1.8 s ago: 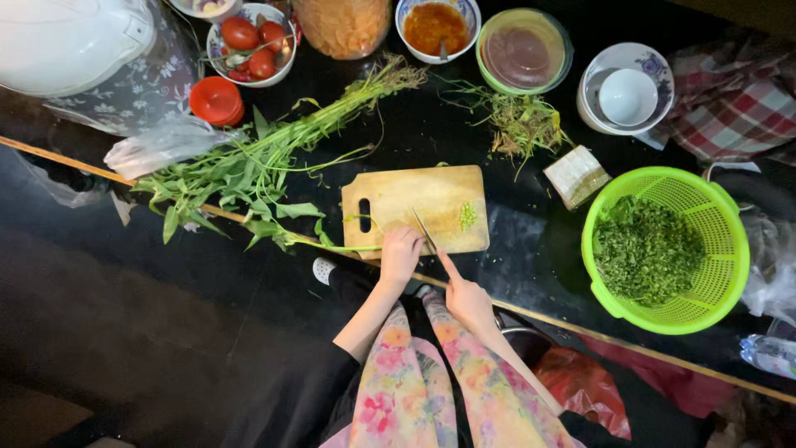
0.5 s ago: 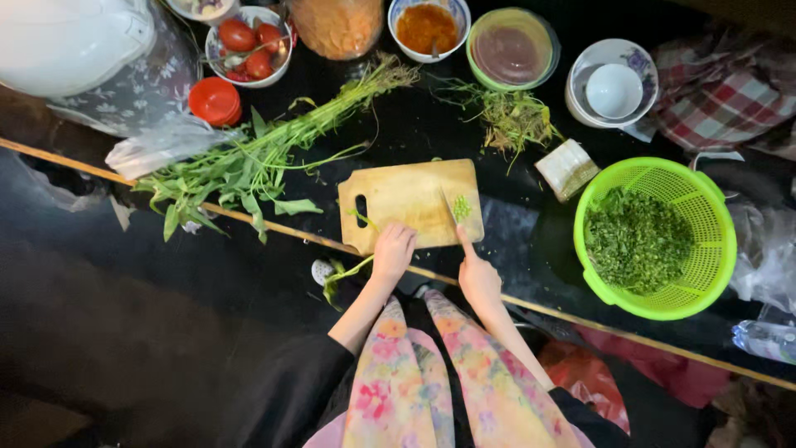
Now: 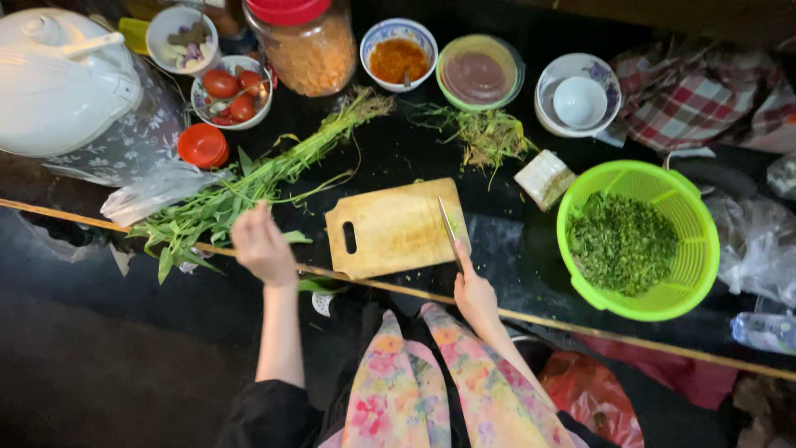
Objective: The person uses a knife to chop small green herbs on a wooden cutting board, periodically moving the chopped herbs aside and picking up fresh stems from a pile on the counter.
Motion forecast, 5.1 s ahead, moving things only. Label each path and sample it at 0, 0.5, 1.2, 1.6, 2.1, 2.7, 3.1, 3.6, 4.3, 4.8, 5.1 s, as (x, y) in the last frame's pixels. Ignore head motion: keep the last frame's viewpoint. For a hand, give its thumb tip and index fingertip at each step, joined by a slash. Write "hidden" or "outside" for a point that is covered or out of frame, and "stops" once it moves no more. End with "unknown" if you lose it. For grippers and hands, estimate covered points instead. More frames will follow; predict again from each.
kitchen knife: (449, 229) (452, 235) (417, 245) (436, 245) (444, 248) (442, 247) (439, 244) (448, 223) (455, 232) (461, 230) (463, 230)
long leafy herb stem: (271, 227) (294, 235) (295, 236) (297, 239) (294, 236) (294, 236) (293, 230) (308, 238) stops
left hand: (265, 212)/(261, 202) (390, 232)/(392, 225) (376, 251)/(372, 247) (370, 246)/(365, 246) (363, 233)/(364, 236) (365, 233)/(366, 236) (382, 236)/(379, 234) (414, 237)/(417, 237) (423, 265)/(427, 259) (411, 262)/(412, 251) (421, 281)/(434, 271)
right hand: (459, 278)/(464, 243) (458, 271)/(466, 240) (424, 276)/(426, 245) (439, 277)/(447, 246) (447, 281)/(454, 252) (447, 281)/(453, 253) (444, 280)/(451, 252) (426, 267)/(444, 229) (433, 274)/(451, 238) (439, 269)/(457, 237) (443, 270)/(459, 238)

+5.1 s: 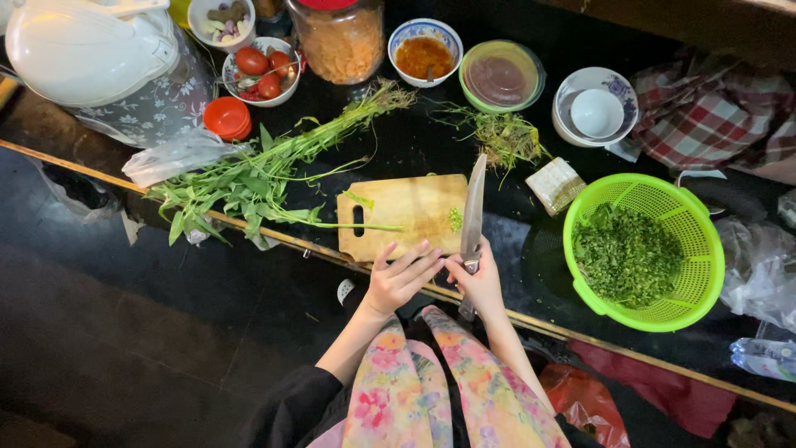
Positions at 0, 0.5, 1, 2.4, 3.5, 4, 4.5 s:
kitchen knife: (473, 224) (467, 237) (451, 250) (464, 255) (433, 227) (430, 232) (423, 226)
left hand: (426, 267)/(440, 257) (416, 252)/(412, 225) (420, 262)/(410, 230) (400, 236)/(411, 216) (402, 246)/(413, 234) (400, 246)/(411, 234) (395, 247)/(409, 234)
right hand: (449, 262)/(467, 232) (455, 272)/(464, 250) (458, 286)/(466, 258) (457, 298)/(472, 272) (425, 276)/(436, 238) (424, 278)/(435, 242) (422, 271)/(429, 236)

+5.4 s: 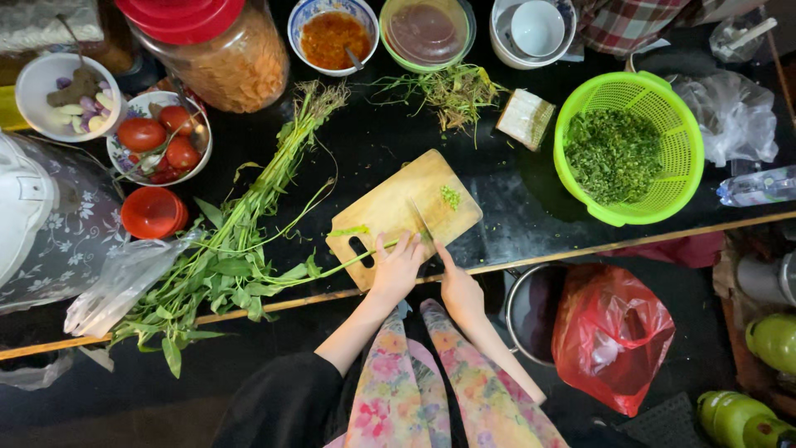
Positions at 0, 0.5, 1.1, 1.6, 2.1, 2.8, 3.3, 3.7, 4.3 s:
kitchen knife: (427, 231) (430, 234) (428, 232) (441, 233) (446, 240) (438, 225) (436, 223) (459, 220) (465, 236)
left hand: (413, 259)/(418, 245) (409, 262)/(424, 239) (422, 264)/(423, 245) (416, 246)/(418, 233) (421, 238)/(420, 233) (431, 228)/(431, 224) (428, 235)/(430, 222) (426, 237)/(435, 214) (434, 220)/(438, 204)
right hand: (447, 273)/(441, 239) (449, 276)/(443, 243) (448, 277)/(443, 242) (453, 274)/(454, 240) (450, 279)/(456, 246) (454, 271)/(452, 237) (449, 267)/(449, 234) (462, 267)/(473, 236) (465, 272)/(475, 241)

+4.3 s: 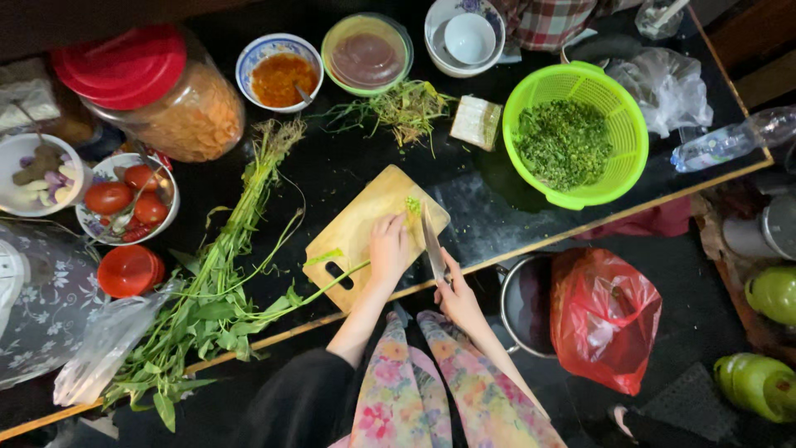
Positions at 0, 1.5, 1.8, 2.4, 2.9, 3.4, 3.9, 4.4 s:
kitchen knife: (433, 246) (421, 237) (420, 239) (430, 251) (417, 237) (416, 241) (416, 244) (422, 238)
long leafy herb stem: (306, 300) (304, 299) (298, 296) (247, 336) (305, 293) (309, 297) (303, 278) (304, 282)
short green stem scrap: (323, 256) (323, 256) (320, 249) (114, 269) hidden hidden hidden hidden
left hand: (402, 236)/(403, 220) (379, 272)/(377, 259) (358, 253)/(357, 251) (186, 237)/(175, 231) (397, 245)/(394, 241) (400, 252)/(398, 247) (400, 248)/(396, 244) (404, 245)/(402, 238)
right hand: (439, 282)/(443, 250) (440, 272)/(432, 240) (428, 281)/(431, 249) (431, 285)/(439, 254) (427, 282)/(428, 241) (422, 278)/(424, 245) (427, 284)/(431, 250) (434, 283)/(434, 253)

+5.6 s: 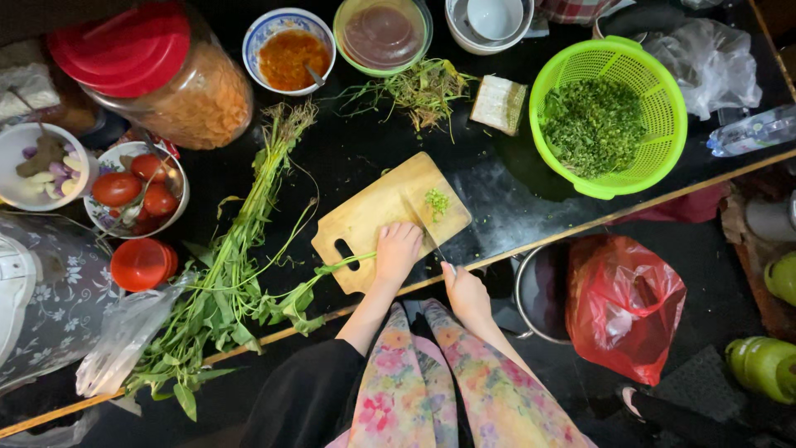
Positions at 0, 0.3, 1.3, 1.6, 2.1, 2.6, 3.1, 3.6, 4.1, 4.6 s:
kitchen knife: (428, 234) (421, 221) (436, 227) (435, 244) (423, 218) (430, 240) (433, 236) (423, 234) (424, 231) (419, 217)
right hand: (445, 264)/(450, 277) (436, 251)/(450, 264) (449, 256)/(455, 268) (449, 275)/(453, 280) (441, 248)/(451, 259) (444, 270)/(454, 280) (451, 269)/(456, 284) (440, 266)/(454, 280) (445, 260)/(451, 278) (436, 247)/(452, 257)

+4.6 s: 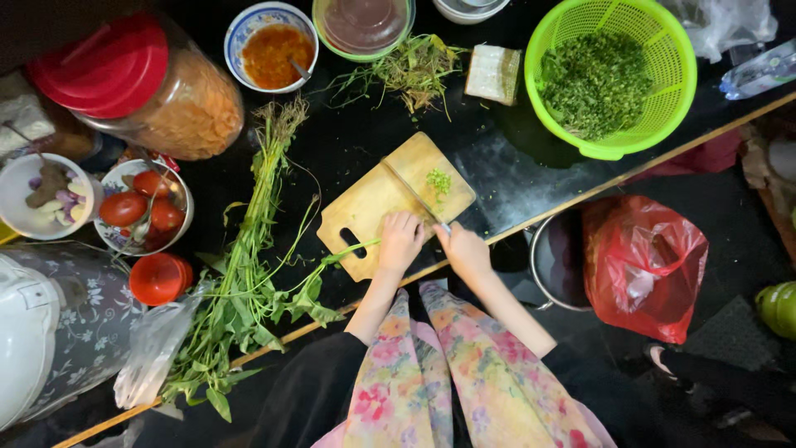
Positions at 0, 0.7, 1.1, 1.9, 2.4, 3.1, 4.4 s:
kitchen knife: (418, 199) (427, 209) (431, 217) (431, 216) (430, 212) (424, 213) (436, 230)
right hand: (438, 228)/(455, 237) (454, 237)/(464, 247) (453, 244)/(463, 256) (454, 243)/(462, 254) (454, 240)/(465, 251) (447, 241)/(457, 252) (459, 255)/(469, 268)

